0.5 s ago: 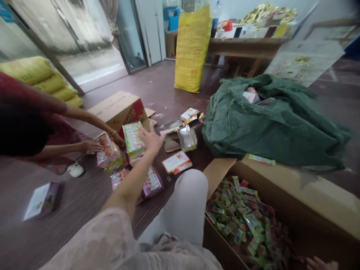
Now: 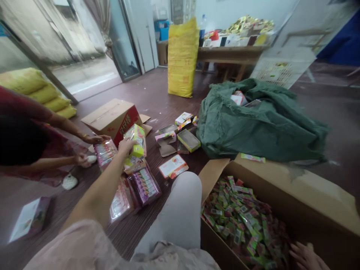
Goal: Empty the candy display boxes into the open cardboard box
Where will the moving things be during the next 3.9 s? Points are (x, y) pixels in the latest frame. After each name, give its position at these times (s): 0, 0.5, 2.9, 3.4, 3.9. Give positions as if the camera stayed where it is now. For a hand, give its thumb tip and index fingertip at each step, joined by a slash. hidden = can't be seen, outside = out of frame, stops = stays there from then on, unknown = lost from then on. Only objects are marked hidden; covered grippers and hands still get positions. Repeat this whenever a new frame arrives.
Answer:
lime green candy display box: (135, 141) (258, 207) (337, 253) (293, 223) (199, 143)
left hand: (140, 144)/(134, 137) (244, 207)/(244, 180) (293, 202)/(272, 197) (277, 200)/(271, 193) (200, 136)/(192, 131)

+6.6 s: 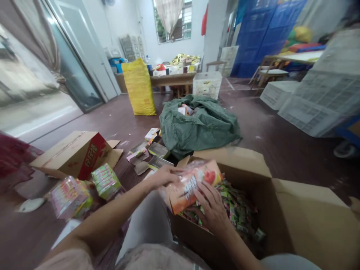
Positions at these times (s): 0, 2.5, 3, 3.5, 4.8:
orange display box for pink-red candy: (191, 186) (220, 175) (217, 176) (233, 181) (163, 166)
left hand: (176, 182)/(183, 173) (195, 164)/(201, 168) (204, 156)/(210, 159) (210, 162)/(213, 159) (131, 187)/(123, 194)
right hand: (196, 202)/(195, 190) (253, 195)/(259, 178) (256, 187)/(266, 171) (296, 188)/(277, 175) unknown

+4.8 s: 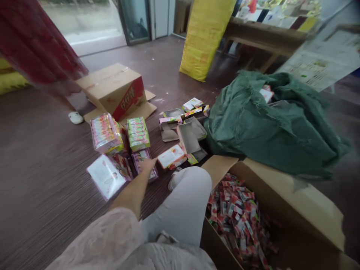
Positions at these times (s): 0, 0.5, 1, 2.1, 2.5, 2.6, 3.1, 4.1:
purple passion fruit candy display box: (144, 164) (142, 164) (174, 157) outside (295, 261) (288, 250) (323, 236) (321, 262)
left hand: (159, 156)/(148, 155) (152, 166)/(140, 163) (172, 159)/(169, 142) unknown

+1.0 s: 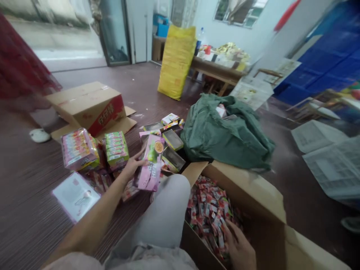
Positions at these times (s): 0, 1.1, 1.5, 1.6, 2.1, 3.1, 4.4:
purple passion fruit candy display box: (151, 162) outside (247, 231) (243, 224) (257, 204) (258, 223) (265, 221)
right hand: (225, 226)/(223, 221) (312, 231)/(281, 233) (279, 232)/(281, 241) (282, 229)/(283, 240) (266, 242)/(263, 220) (275, 240)/(284, 219) (323, 247)/(286, 211)

